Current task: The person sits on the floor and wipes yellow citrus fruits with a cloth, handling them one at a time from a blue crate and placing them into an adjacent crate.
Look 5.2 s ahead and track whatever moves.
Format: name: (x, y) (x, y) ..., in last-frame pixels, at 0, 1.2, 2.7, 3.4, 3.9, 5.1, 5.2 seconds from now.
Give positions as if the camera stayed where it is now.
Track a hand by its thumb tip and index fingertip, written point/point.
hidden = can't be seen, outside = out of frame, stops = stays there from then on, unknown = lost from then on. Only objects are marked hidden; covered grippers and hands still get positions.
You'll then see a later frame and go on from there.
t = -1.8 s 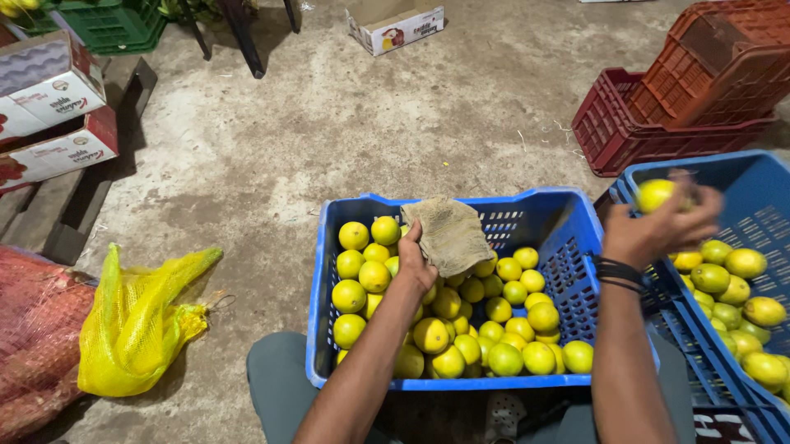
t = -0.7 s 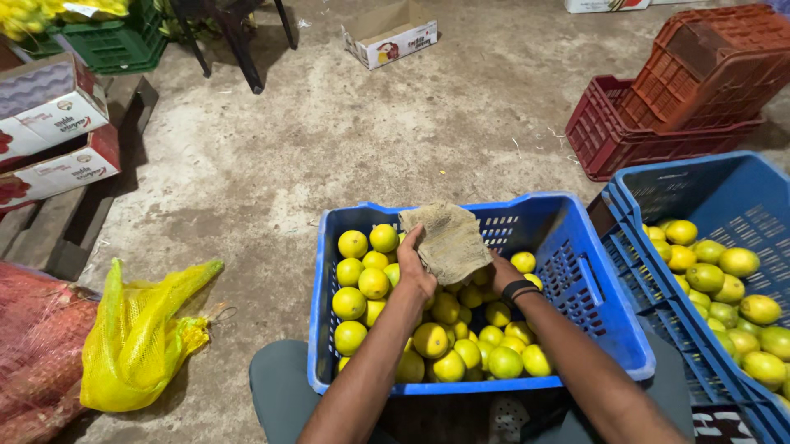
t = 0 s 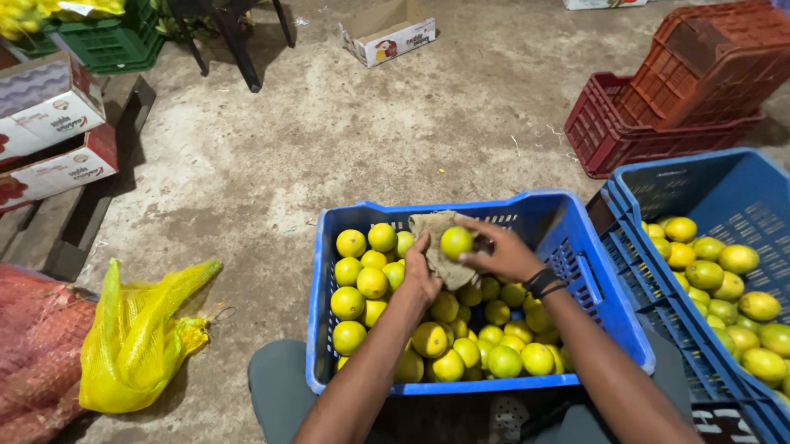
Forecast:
yellow-green citrus fruit: (457, 242) (461, 252) (448, 252) (450, 249) (455, 249) (448, 252) (447, 254)
left hand: (426, 232)/(449, 227) (435, 240)/(456, 245) (425, 238)/(451, 240) stops
right hand: (462, 260)/(460, 222) (457, 273)/(464, 234) (453, 267)/(447, 233) stops

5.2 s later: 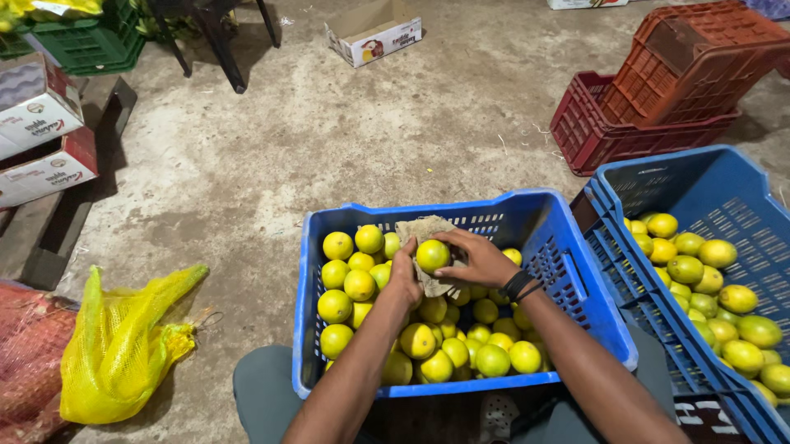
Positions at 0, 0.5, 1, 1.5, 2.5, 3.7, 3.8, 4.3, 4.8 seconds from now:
beige cloth: (427, 249) (430, 250) (424, 245) (431, 248) (432, 252) (436, 256) stops
yellow-green citrus fruit: (433, 255) (441, 260) (432, 262) (441, 258) (440, 257) (444, 251) (446, 239) stops
right hand: (439, 274)/(433, 237) (439, 278)/(430, 242) (435, 280)/(431, 242) (436, 278)/(433, 234) (443, 275)/(436, 240) (441, 271)/(442, 234) (439, 260)/(450, 222) (449, 262)/(445, 227) (452, 261)/(439, 232)

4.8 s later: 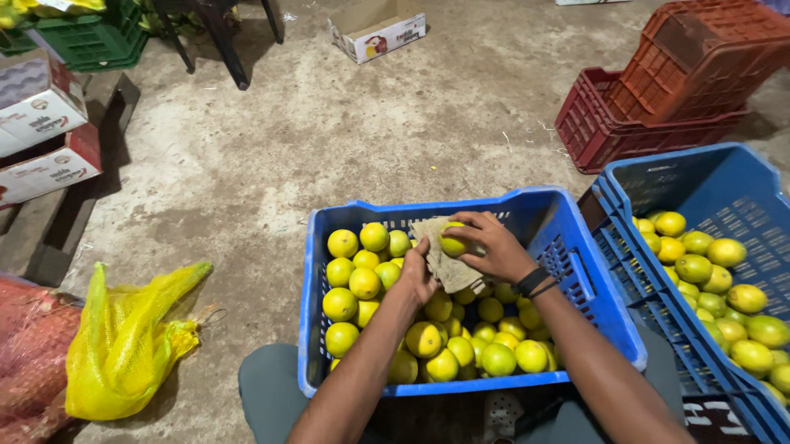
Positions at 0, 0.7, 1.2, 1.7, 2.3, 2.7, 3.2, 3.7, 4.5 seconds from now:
beige cloth: (446, 258) (447, 258) (446, 259) (454, 264) (452, 263) (436, 253) (445, 242) (430, 231) (439, 238)
yellow-green citrus fruit: (453, 239) (453, 248) (456, 253) (452, 249) (463, 247) (447, 251) (598, 178) hidden hidden
left hand: (425, 235)/(451, 234) (425, 236)/(449, 234) (427, 238)/(451, 239) (430, 241)/(456, 242) (432, 241)/(455, 244) (419, 236)/(447, 237) (413, 229)/(437, 225) (394, 222)/(416, 213) (412, 228)/(431, 221)
right hand: (459, 260)/(446, 231) (453, 259)/(450, 228) (448, 259)/(455, 233) (455, 262)/(448, 229) (455, 266)/(460, 232) (450, 271)/(445, 232) (596, 179)/(613, 166) (483, 257)/(489, 247) (489, 224)/(505, 195)

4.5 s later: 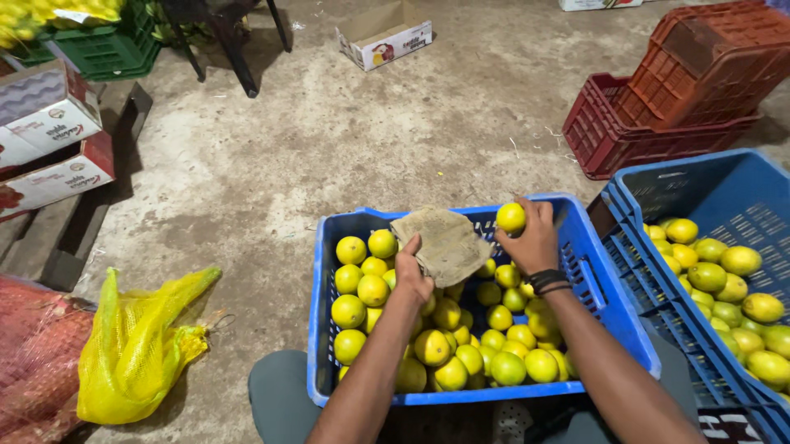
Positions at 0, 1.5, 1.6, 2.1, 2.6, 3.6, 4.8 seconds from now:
yellow citrus fruit: (511, 218) (447, 244) (451, 243) (443, 247) (450, 254) (455, 259) (454, 239)
left hand: (417, 234)/(435, 227) (422, 228)/(443, 221) (424, 230)/(444, 222) (417, 231)/(442, 226) (424, 232)/(449, 229) (430, 233)/(456, 232) (419, 232)/(444, 227)
right hand: (494, 231)/(510, 202) (445, 264)/(442, 223) (448, 258)/(447, 218) (448, 250)/(448, 224) (448, 270)/(451, 234) (449, 272)/(450, 242) (451, 254)/(454, 221)

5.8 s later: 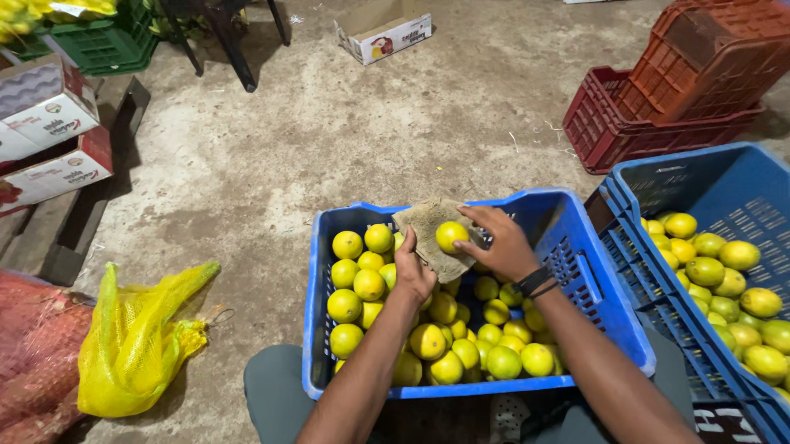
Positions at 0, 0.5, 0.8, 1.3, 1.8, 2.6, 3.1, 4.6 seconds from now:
left hand: (409, 226)/(434, 217) (412, 226)/(436, 218) (418, 227)/(442, 220) (419, 227)/(441, 220) (414, 226)/(439, 218) (418, 228)/(442, 222) (418, 227)/(443, 221) (427, 231)/(454, 228)
right hand: (456, 247)/(457, 214) (459, 247)/(459, 215) (454, 259)/(445, 229) (449, 260)/(450, 220) (452, 248)/(458, 220) (450, 249)/(448, 223) stops

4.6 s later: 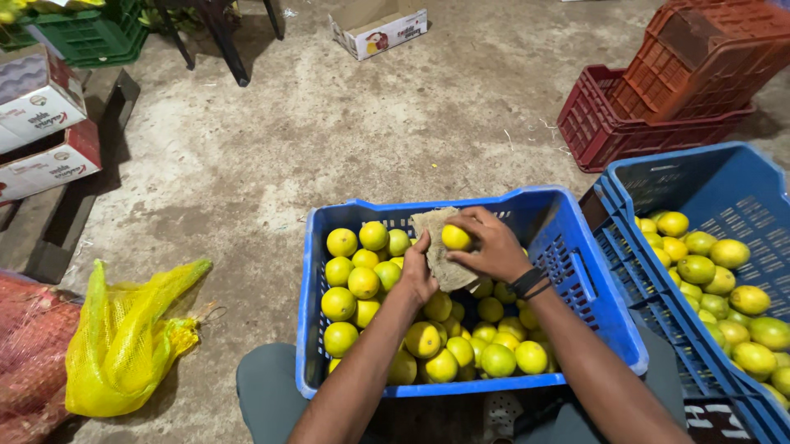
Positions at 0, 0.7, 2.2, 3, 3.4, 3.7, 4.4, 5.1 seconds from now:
beige cloth: (443, 248) (449, 246) (446, 247) (442, 240) (448, 239) (441, 235) (432, 229) (431, 229)
yellow citrus fruit: (457, 236) (453, 253) (453, 247) (450, 254) (579, 185) (728, 256) (745, 328) (745, 328)
left hand: (425, 229)/(453, 226) (427, 229)/(455, 229) (422, 228)/(451, 229) (422, 228)/(447, 230) (413, 222)/(441, 218) (407, 221)/(436, 215) (398, 215)/(419, 206) (398, 214)/(420, 206)
right hand: (450, 256)/(448, 222) (454, 269)/(450, 238) (452, 259)/(459, 231) (450, 268)/(444, 234) (561, 196)/(593, 171) (598, 196)/(642, 168) (449, 272)/(451, 259) (462, 293)/(459, 284)

